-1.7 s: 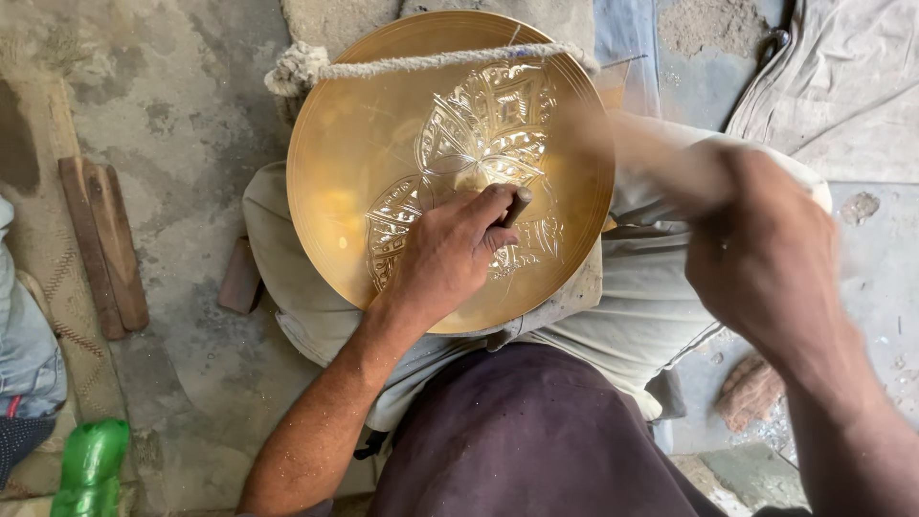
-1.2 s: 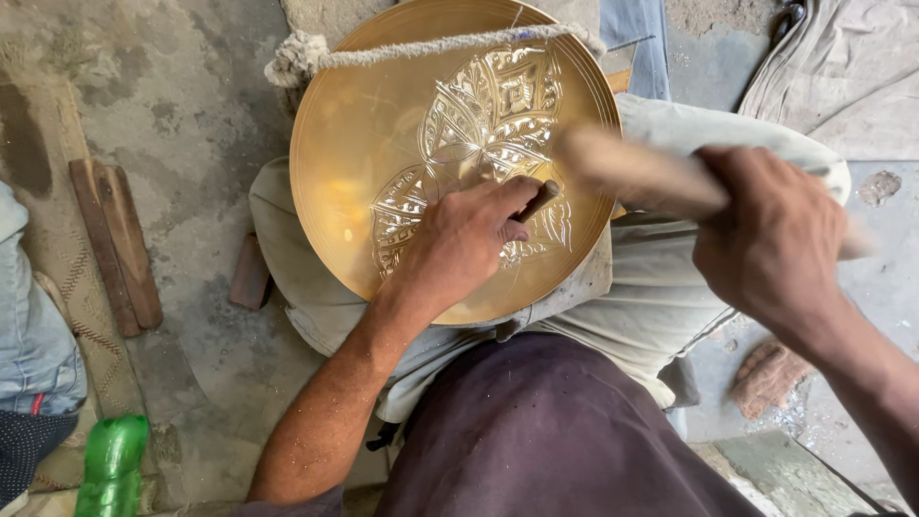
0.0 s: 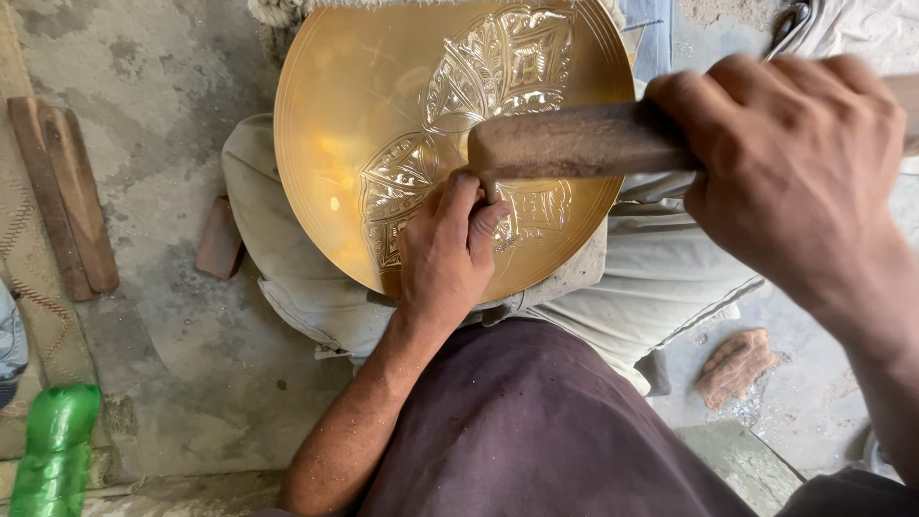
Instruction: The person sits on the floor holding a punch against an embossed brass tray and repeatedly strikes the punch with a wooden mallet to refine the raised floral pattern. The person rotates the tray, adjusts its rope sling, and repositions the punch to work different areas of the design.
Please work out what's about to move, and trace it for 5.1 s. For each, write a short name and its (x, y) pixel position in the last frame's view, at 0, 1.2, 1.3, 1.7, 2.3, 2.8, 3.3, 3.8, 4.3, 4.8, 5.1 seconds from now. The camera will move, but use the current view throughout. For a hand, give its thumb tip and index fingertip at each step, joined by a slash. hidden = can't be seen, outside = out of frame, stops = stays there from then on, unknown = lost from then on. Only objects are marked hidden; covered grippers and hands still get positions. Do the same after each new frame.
small metal punch: (490, 190) (482, 186) (478, 184) (479, 187) (470, 181) (475, 191) (497, 196) (548, 195) (542, 187) (537, 186) (538, 181)
wooden stick mallet: (682, 134) (678, 136) (693, 85) (668, 140) (677, 95) (668, 151) (697, 197) (829, 167) (721, 178) (707, 204) (739, 174)
left hand: (506, 201)/(486, 175) (498, 201)/(480, 178) (495, 199)/(477, 176) (497, 202)/(472, 182) (492, 201)/(467, 177) (490, 204)/(471, 185) (508, 201)/(494, 176) (542, 218)/(551, 181) (533, 212)/(539, 179) (528, 209)/(537, 172) (527, 207)/(535, 167)
right hand: (702, 125)/(681, 72) (709, 136)/(686, 86) (698, 118)/(693, 39) (695, 139)/(681, 106) (685, 122)/(685, 79) (711, 138)/(694, 86) (730, 200)/(715, 165) (701, 232)/(735, 198) (705, 220)/(728, 190) (696, 214)/(696, 202) (686, 225)/(690, 204)

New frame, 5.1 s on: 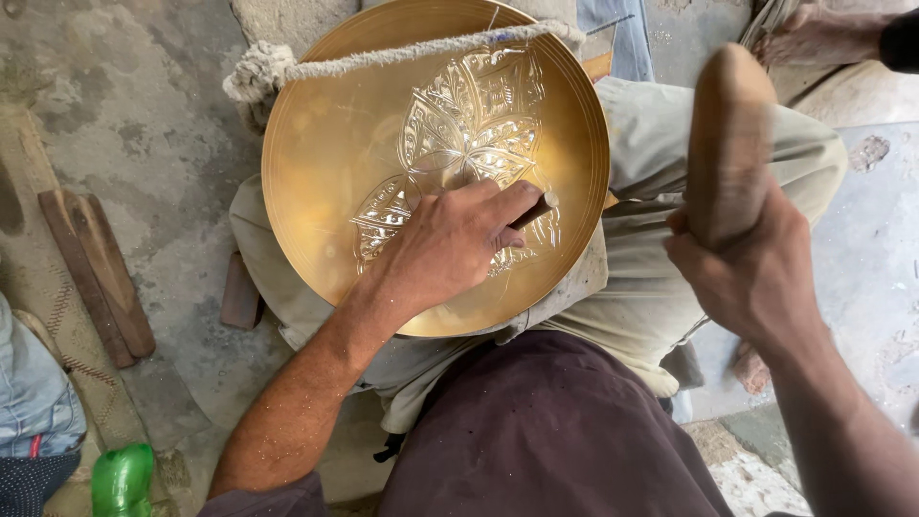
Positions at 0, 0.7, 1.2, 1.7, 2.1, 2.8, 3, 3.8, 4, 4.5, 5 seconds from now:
small metal punch: (531, 213) (523, 188) (560, 207) (553, 210) (564, 230) (552, 228) (551, 232) (542, 239) (538, 227) (531, 215) (509, 200)
wooden stick mallet: (727, 180) (718, 185) (702, 242) (721, 234) (725, 279) (645, 283) (638, 287) (634, 288) (690, 268) (656, 280) (719, 156)
left hand: (525, 238)/(527, 200) (526, 213)/(527, 169) (534, 217)/(574, 192) (530, 222)/(565, 192) (523, 233)/(569, 218) (514, 230)/(557, 214) (511, 230)/(561, 219) (503, 239)/(549, 225) (503, 230)/(544, 216) (519, 229)/(539, 209) (504, 220)/(511, 193)
right hand: (683, 234)/(683, 214) (692, 244)/(734, 171) (683, 272)/(714, 221) (677, 271)/(733, 225) (648, 305)/(699, 273) (645, 308)/(667, 268) (641, 303)/(675, 267) (636, 305)/(659, 270) (639, 300)/(686, 264) (656, 305)/(673, 264) (658, 218)/(685, 164)

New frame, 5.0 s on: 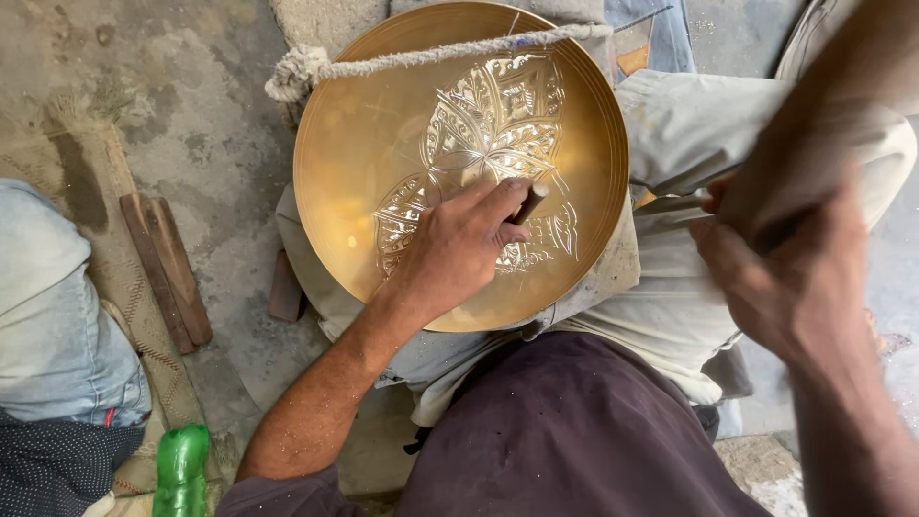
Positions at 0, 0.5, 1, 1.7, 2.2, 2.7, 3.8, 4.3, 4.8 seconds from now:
small metal punch: (527, 204) (551, 207) (507, 174) (464, 219) (440, 228) (417, 237) (439, 172) (437, 175) (431, 172)
wooden stick mallet: (804, 144) (758, 209) (763, 252) (619, 133) (543, 148) (495, 106) (628, 8) (542, 21) outside
left hand: (522, 227)/(528, 194) (511, 217)/(549, 197) (517, 201)/(517, 175) (478, 225)/(456, 218) (469, 225)/(441, 224) (449, 231)/(424, 236) (464, 179)/(443, 175) (453, 168)/(435, 170) (456, 174)/(437, 173)
right hand: (716, 226)/(756, 155) (725, 259)/(733, 228) (711, 298)/(753, 258) (662, 120)/(652, 83) (622, 113)/(556, 93) (584, 119)/(523, 76) (689, 39)/outside (581, 3)/outside outside

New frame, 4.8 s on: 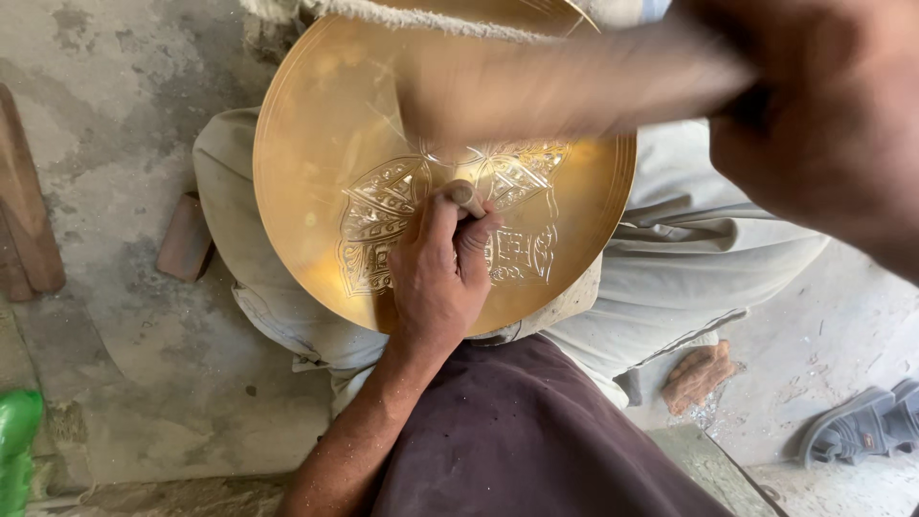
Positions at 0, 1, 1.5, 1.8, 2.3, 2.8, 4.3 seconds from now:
small metal punch: (470, 203) (486, 221) (492, 220) (494, 224) (495, 229) (495, 232) (506, 259)
wooden stick mallet: (661, 72) (669, 134) (690, 126) (773, 114) (772, 122) (738, 118) (710, 206)
left hand: (499, 212)/(475, 203) (511, 232)/(489, 224) (517, 236)/(496, 226) (512, 239)/(498, 229) (514, 243)/(496, 241) (515, 247)/(498, 245) (523, 271)/(502, 267)
right hand: (671, 82)/(660, 49) (694, 144)/(702, 124) (716, 148)/(721, 129) (683, 129)/(687, 99) (695, 150)/(705, 116) (717, 169)/(713, 141) (704, 193)/(713, 165)

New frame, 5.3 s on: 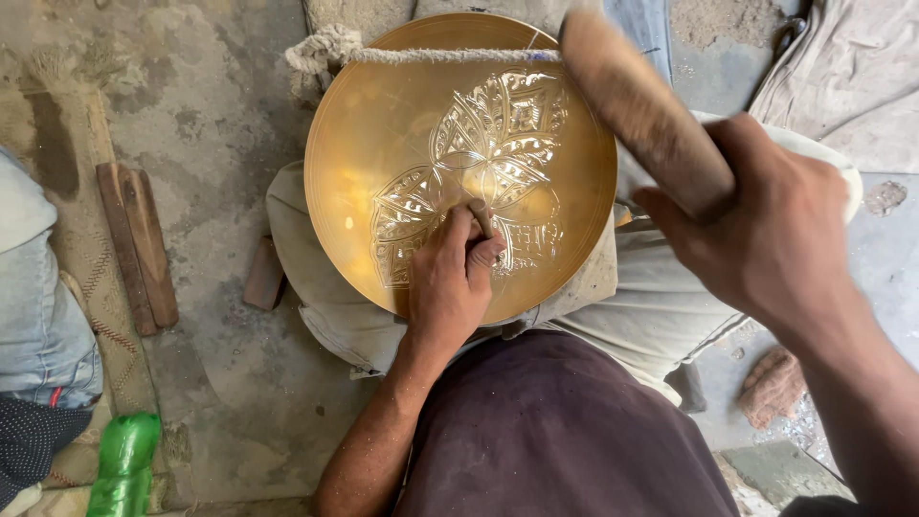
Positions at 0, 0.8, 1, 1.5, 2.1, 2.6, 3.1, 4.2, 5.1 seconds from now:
round engraved brass tray: (461, 169) (461, 169) (490, 159) (518, 165) (502, 105) stops
small metal punch: (481, 218) (373, 374) (372, 354) (310, 263) (490, 145) (481, 116) (467, 116) (470, 138) (463, 158)
wooden stick mallet: (686, 155) (793, 360) (808, 370) (802, 341) (773, 59) outside outside (562, 5) (562, 8)
left hand: (502, 236)/(484, 222) (401, 373)/(377, 352) (406, 366)/(384, 348) (350, 280)/(315, 259) (518, 166)/(489, 135) (506, 129)/(480, 128) (490, 126)/(468, 124) (493, 144)/(475, 151) (493, 155)/(474, 165)
right hand: (648, 194)/(696, 154) (742, 364)/(762, 355) (756, 378)/(774, 370) (747, 347)/(763, 341) (745, 146)/(797, 40) outside outside outside outside

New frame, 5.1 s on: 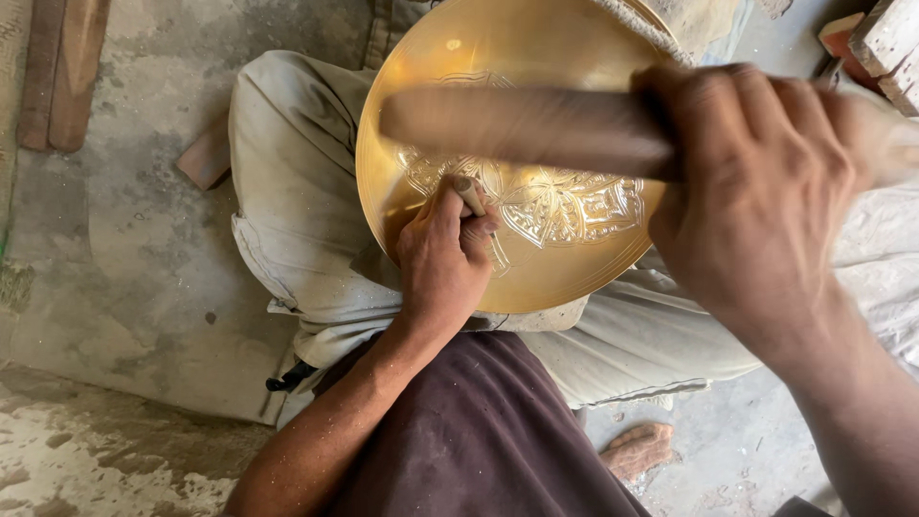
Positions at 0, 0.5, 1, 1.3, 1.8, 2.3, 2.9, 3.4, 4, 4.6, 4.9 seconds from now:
round engraved brass tray: (523, 149) (523, 149) (523, 149) (523, 149) (523, 149) (523, 149) (523, 149) (523, 149) (452, 236) (453, 229) (449, 220)
small metal punch: (471, 198) (467, 204) (479, 223) (479, 225) (479, 226) (482, 230) (405, 218) (304, 201) (574, 71) (376, 11) (319, 153)
wooden stick mallet: (639, 135) (636, 142) (647, 159) (643, 157) (643, 154) (636, 160) (642, 172) (728, 314) (502, 473) stops
knotted white rope: (620, 11) (620, 11) (620, 11) (620, 11) (620, 11) (620, 11) (620, 11) (620, 11) (522, 139) (585, 188) hidden
left hand: (499, 209)/(478, 211) (497, 214)/(476, 209) (498, 227)/(483, 221) (499, 234)/(483, 224) (499, 232)/(480, 226) (503, 233)/(481, 230) (502, 241)/(482, 233) (355, 211)/(329, 195) (622, 84)/(590, 46) outside (356, 147)/(373, 139)
right hand: (675, 118)/(669, 86) (663, 109)/(643, 81) (661, 128)/(654, 115) (691, 150)/(675, 114) (687, 133)/(670, 122) (676, 136)/(655, 124) (708, 152)/(674, 122) (651, 347)/(699, 346) (590, 310)/(583, 304) (595, 325)/(588, 299) (718, 330)/(656, 283)

